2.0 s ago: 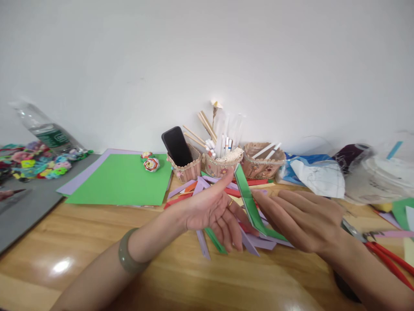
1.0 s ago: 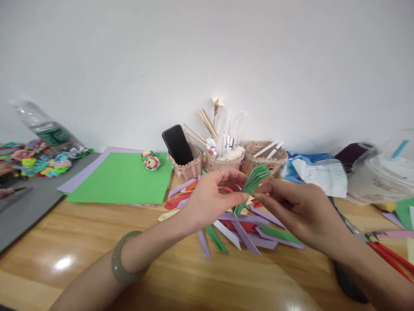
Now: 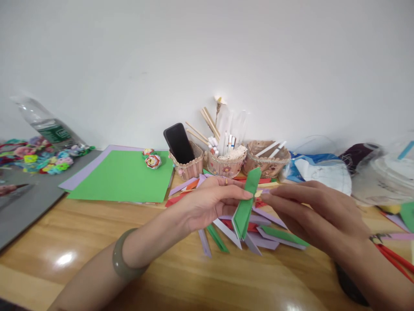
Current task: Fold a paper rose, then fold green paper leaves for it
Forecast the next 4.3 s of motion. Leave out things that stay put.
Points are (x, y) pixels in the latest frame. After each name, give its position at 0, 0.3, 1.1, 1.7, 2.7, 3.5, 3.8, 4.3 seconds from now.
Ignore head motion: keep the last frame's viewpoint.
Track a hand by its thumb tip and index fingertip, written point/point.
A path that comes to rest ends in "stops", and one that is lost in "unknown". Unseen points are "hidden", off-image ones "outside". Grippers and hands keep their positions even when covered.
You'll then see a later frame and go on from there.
folded green paper leaf bundle: (246, 204) (248, 210) (249, 210) (261, 196) (255, 198) (256, 190) (259, 201) (259, 192)
left hand: (255, 196)/(257, 195) (258, 204)/(258, 200) (259, 205)/(256, 201) (249, 195)/(261, 211) (269, 214)/(261, 206) (258, 199)/(258, 178) (252, 197)/(264, 210) (262, 202)/(256, 191)
right hand: (275, 202)/(263, 199) (279, 207)/(265, 202) (267, 212)/(260, 209) (270, 200)/(275, 214) (271, 199)/(270, 212) (274, 199)/(276, 213) stops

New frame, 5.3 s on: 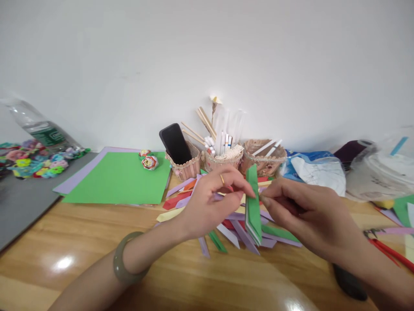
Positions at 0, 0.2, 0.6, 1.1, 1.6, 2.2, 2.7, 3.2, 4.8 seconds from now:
folded green paper leaf bundle: (253, 204) (255, 201) (252, 191) (258, 193) (250, 204) (258, 205) (251, 191) (247, 198) (261, 210)
scissors with red and yellow handles: (378, 245) (378, 245) (378, 245) (378, 245) (378, 245) (378, 245) (378, 245) (378, 245) (382, 254)
left hand: (247, 192)/(254, 201) (260, 196)/(245, 187) (257, 201)/(249, 195) (251, 202)/(263, 191) (247, 196)/(262, 203) (240, 167)/(232, 188) (247, 195)/(246, 193) (243, 195)/(246, 181) (268, 217)/(262, 208)
right hand: (267, 197)/(267, 210) (273, 193)/(269, 207) (269, 196)/(267, 210) (272, 199)/(275, 215) (267, 196)/(265, 209) (265, 198)/(257, 199) (261, 197)/(263, 210) (262, 197)/(261, 210) (387, 284)/(387, 270)

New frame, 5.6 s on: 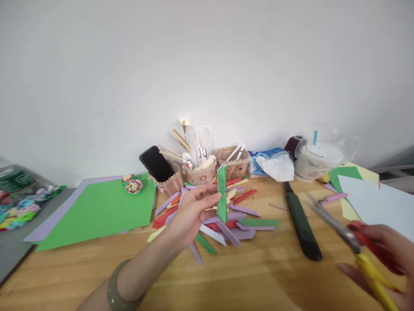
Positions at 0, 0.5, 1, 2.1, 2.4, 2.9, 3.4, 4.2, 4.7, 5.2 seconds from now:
folded green paper leaf bundle: (222, 194) (221, 195) (222, 196) (222, 197) (223, 199) (226, 206) (224, 205) (224, 204) (220, 197) (218, 197)
scissors with red and yellow handles: (292, 224) (269, 230) (268, 227) (266, 226) (268, 226) (269, 217) (265, 214) (265, 216) (275, 195) (272, 191)
left hand: (223, 195)/(223, 189) (222, 195)/(221, 189) (222, 196)/(220, 191) (224, 198)/(223, 193) (225, 200)/(227, 195) (226, 205)/(226, 198) (226, 205)/(225, 200) (226, 204)/(224, 199) (220, 197)/(223, 190) (227, 201)/(223, 193)

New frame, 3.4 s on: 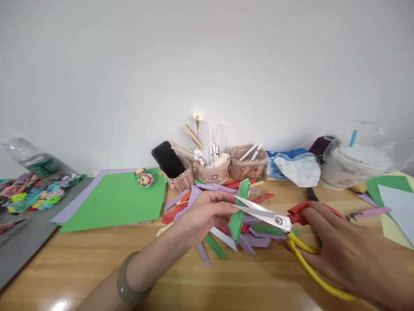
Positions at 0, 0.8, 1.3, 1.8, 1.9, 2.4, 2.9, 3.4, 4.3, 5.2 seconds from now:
folded green paper leaf bundle: (239, 210) (239, 208) (235, 200) (233, 200) (234, 201) (232, 203) (231, 203) (231, 204) (234, 207) (225, 193)
scissors with red and yellow handles: (292, 227) (289, 227) (300, 203) (300, 199) (299, 205) stops
left hand: (241, 210)/(240, 204) (241, 208)/(239, 202) (235, 200)/(238, 192) (244, 207)/(238, 196) (247, 208)/(238, 197) (247, 215)/(233, 199) (245, 212)/(232, 199) (245, 211)/(234, 196) (258, 237)/(223, 165) (222, 193)/(221, 191)
right hand: (290, 232)/(300, 222) (284, 227)/(296, 228) (297, 205)/(311, 212) (304, 197)/(305, 198) (290, 198)/(289, 186) (240, 221)/(230, 174) (242, 208)/(234, 190) (241, 204)/(234, 196) (239, 201)/(238, 202) (233, 193)/(230, 194)

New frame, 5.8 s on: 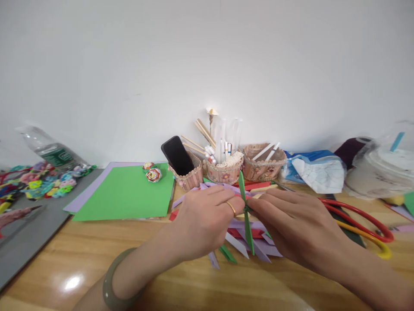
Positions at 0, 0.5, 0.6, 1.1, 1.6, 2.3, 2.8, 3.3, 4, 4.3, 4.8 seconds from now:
folded green paper leaf bundle: (246, 208) (249, 198) (250, 201) (243, 193) (242, 239) (239, 254) (242, 243) (240, 261) (240, 248) (244, 246) (248, 252)
left hand: (233, 204)/(238, 213) (233, 198)/(236, 191) (233, 199)/(237, 195) (231, 195)/(228, 187) (230, 221)/(236, 217) (240, 245)/(237, 235) (241, 241)/(241, 233) (245, 241)/(234, 238) (243, 244)/(239, 234) (241, 244)/(241, 240) (237, 249)/(247, 255)
right hand: (263, 209)/(250, 216) (262, 204)/(260, 203) (264, 205)/(261, 206) (264, 203)/(258, 193) (257, 248)/(248, 235) (238, 234)/(231, 234) (246, 242)/(241, 234) (239, 238)/(241, 242) (244, 243)/(247, 243) (253, 249)/(247, 241) (258, 257)/(252, 258)

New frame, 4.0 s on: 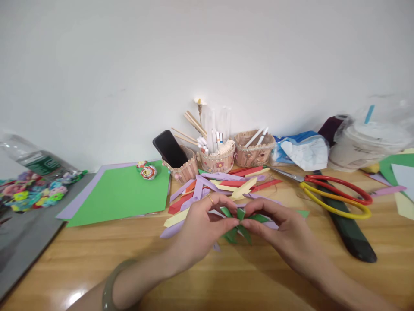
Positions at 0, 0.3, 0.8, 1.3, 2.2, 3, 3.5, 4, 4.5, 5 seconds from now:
folded green paper leaf bundle: (238, 225) (242, 221) (245, 225) (244, 225) (247, 224) (237, 243) (240, 240) (243, 247) stops
left hand: (240, 220)/(236, 212) (238, 221)/(238, 216) (235, 225)/(244, 227) (235, 223)/(241, 221) (233, 223)/(244, 219) (240, 238)/(237, 230) (248, 234)/(237, 224) (246, 234)/(234, 226) (243, 232)/(236, 224) (245, 226)/(237, 224)
right hand: (242, 219)/(244, 220) (250, 223)/(244, 216) (255, 228)/(249, 228) (255, 230)/(250, 227) (253, 225)/(252, 225) (241, 230)/(250, 232) (242, 227)/(248, 221) (245, 229)/(248, 226) (245, 229)/(250, 229) (245, 225)/(249, 231)

